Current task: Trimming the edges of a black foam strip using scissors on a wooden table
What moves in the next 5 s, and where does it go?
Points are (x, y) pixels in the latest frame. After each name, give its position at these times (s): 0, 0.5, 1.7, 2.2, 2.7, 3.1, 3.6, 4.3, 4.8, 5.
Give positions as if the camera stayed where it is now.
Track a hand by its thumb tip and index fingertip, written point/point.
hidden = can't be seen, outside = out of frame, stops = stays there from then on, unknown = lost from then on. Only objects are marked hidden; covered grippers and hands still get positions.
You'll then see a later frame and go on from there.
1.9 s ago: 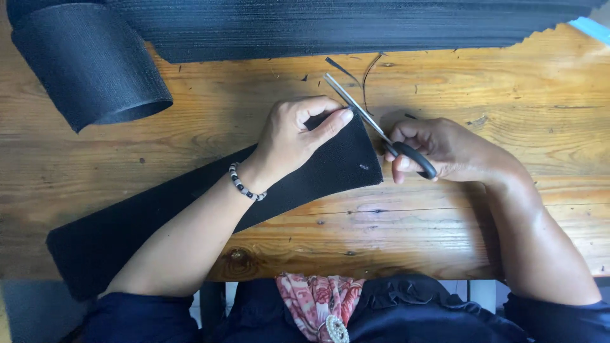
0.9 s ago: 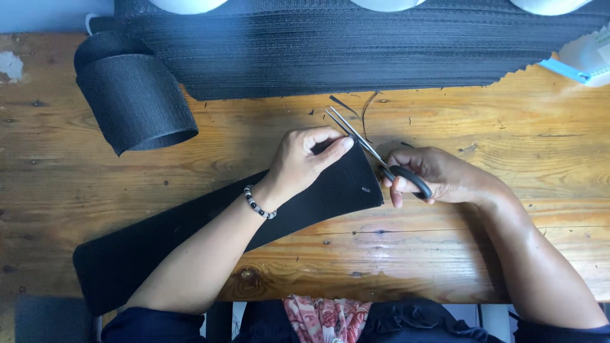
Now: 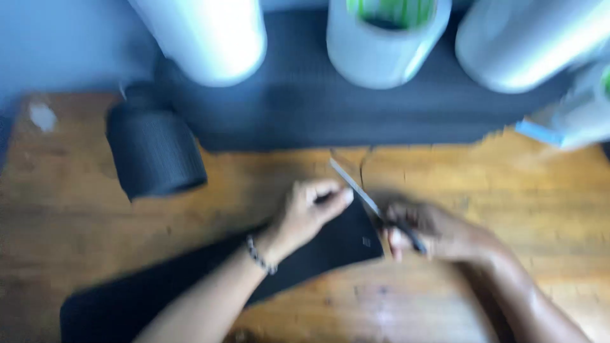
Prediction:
long black foam strip: (221, 267) (221, 249) stops
black-handled scissors: (383, 217) (381, 204) (380, 205) (380, 205) (380, 203) (379, 203) (379, 202) (382, 201) (385, 203) (388, 205)
left hand: (349, 195)/(346, 203) (348, 183)/(347, 190) (347, 181)/(349, 190) (348, 183)/(348, 191) (347, 182)/(348, 192) (347, 181)/(348, 190) (347, 182)/(348, 189) (349, 186)/(353, 194) (354, 192)/(355, 195) (355, 194)/(357, 195)
right hand: (397, 237)/(390, 239) (383, 225)/(384, 221) (382, 226)/(386, 224) (382, 228)/(386, 224) (382, 229)/(390, 225) (383, 230)/(395, 221) (384, 229)/(396, 220) (392, 229)/(402, 219) (396, 235)/(416, 220) (400, 237)/(420, 221)

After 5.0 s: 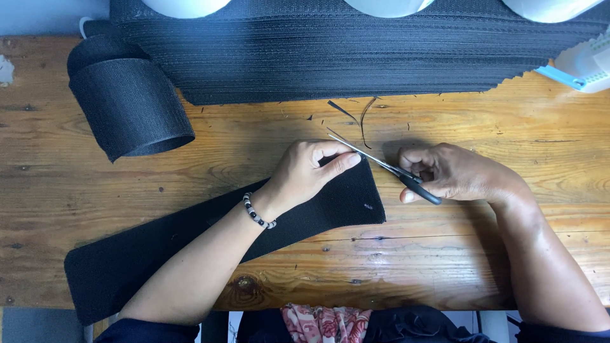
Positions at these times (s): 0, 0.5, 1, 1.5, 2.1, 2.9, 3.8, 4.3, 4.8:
long black foam strip: (219, 220) (219, 220) (220, 220) (219, 220) (220, 221) (220, 221) (249, 237) (263, 247) (261, 246)
black-handled scissors: (390, 169) (390, 169) (391, 171) (391, 173) (393, 153) (416, 130) stops
left hand: (356, 159)/(358, 159) (357, 161)/(358, 160) (359, 164)/(359, 161) (359, 165)/(357, 162) (357, 164)/(354, 163) (353, 153)/(349, 159) (341, 134)/(340, 135) (316, 160)/(298, 139) (305, 157)/(309, 156)
right hand: (401, 201)/(423, 185) (401, 200)/(426, 186) (402, 203)/(427, 189) (402, 204)/(426, 192) (408, 178)/(406, 182) (425, 147)/(442, 137) (366, 181)/(383, 191) (367, 164)/(377, 164) (354, 162)/(358, 168)

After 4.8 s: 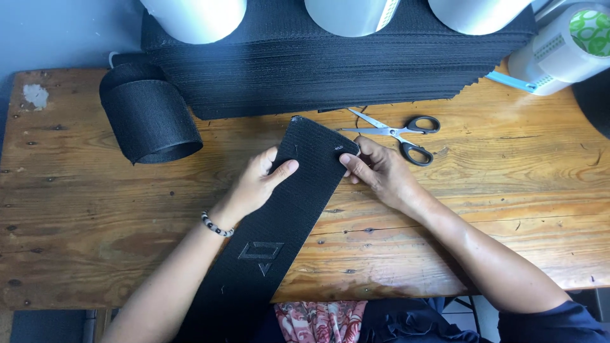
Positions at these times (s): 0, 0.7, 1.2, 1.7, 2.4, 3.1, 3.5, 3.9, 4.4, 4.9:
black-handled scissors: (396, 132) (396, 132) (396, 133) (396, 138) (392, 141) (355, 155) (354, 153) stops
left hand: (297, 154)/(302, 155) (309, 159)/(308, 154) (307, 156)/(297, 159) (301, 151)/(302, 143) (298, 150)/(299, 140) (293, 147)/(295, 138) stops
right hand: (341, 159)/(345, 165) (344, 153)/(347, 163) (421, 154)/(425, 133) (424, 151)/(424, 135) (392, 161)/(387, 149) (356, 192)/(370, 161) (356, 188)/(371, 161) (354, 188)/(369, 162) (347, 188)/(361, 164) (346, 188)/(362, 168)

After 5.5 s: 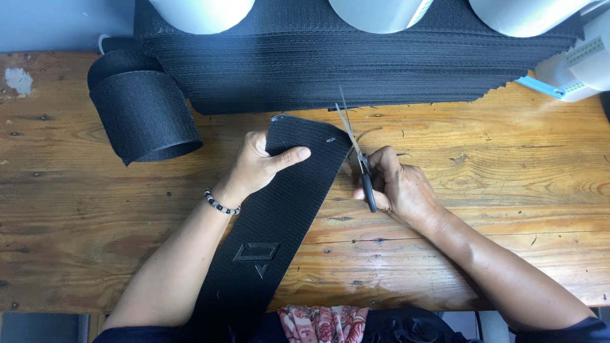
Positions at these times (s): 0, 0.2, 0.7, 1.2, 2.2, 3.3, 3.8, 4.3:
right hand: (356, 194)/(374, 170) (356, 194)/(373, 170) (357, 193)/(373, 172) (357, 193)/(374, 171) (357, 192)/(375, 171) (359, 191)/(378, 168) (360, 191)/(381, 168) (370, 187)/(387, 167)

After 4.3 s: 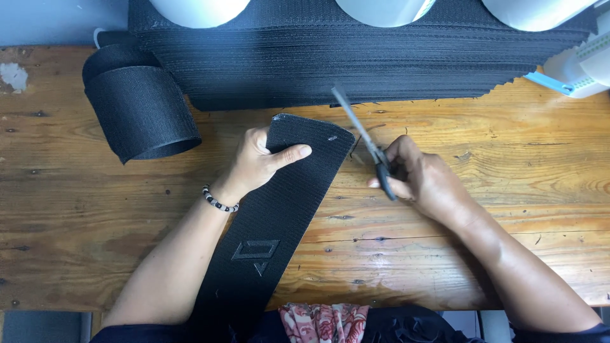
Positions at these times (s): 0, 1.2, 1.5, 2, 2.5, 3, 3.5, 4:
black-handled scissors: (374, 152) (364, 156) (364, 156) (364, 159) (363, 158) (364, 157) (377, 153) (369, 155)
right hand: (372, 185)/(389, 164) (362, 195)/(380, 168) (362, 194)/(379, 169) (358, 197)/(375, 174) (357, 195)/(377, 173) (360, 194)/(382, 167) (375, 191)/(398, 160) (371, 193)/(391, 164)

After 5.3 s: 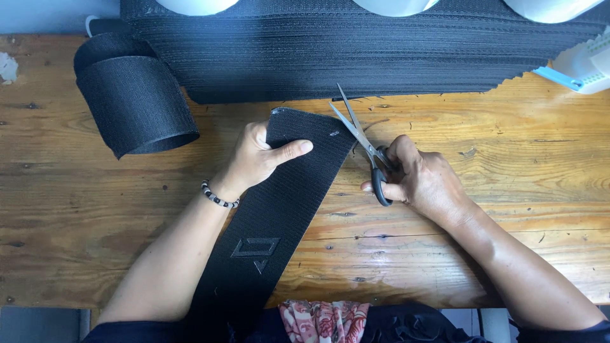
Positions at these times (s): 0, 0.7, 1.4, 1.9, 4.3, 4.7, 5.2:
long black foam strip: (258, 232) (258, 232) (259, 232) (260, 232) (296, 113) (324, 137) (334, 164)
black-handled scissors: (370, 151) (370, 150) (373, 149) (404, 142) (437, 132) stops
left hand: (307, 146)/(308, 136) (306, 146)/(307, 136) (306, 148)/(308, 137) (311, 149)/(307, 148) unknown
right hand: (368, 188)/(393, 163) (366, 188)/(393, 162) (376, 180)/(397, 161) (406, 177)/(431, 154) (373, 187)/(370, 171) (417, 167)/(435, 157) (447, 154)/(437, 143)

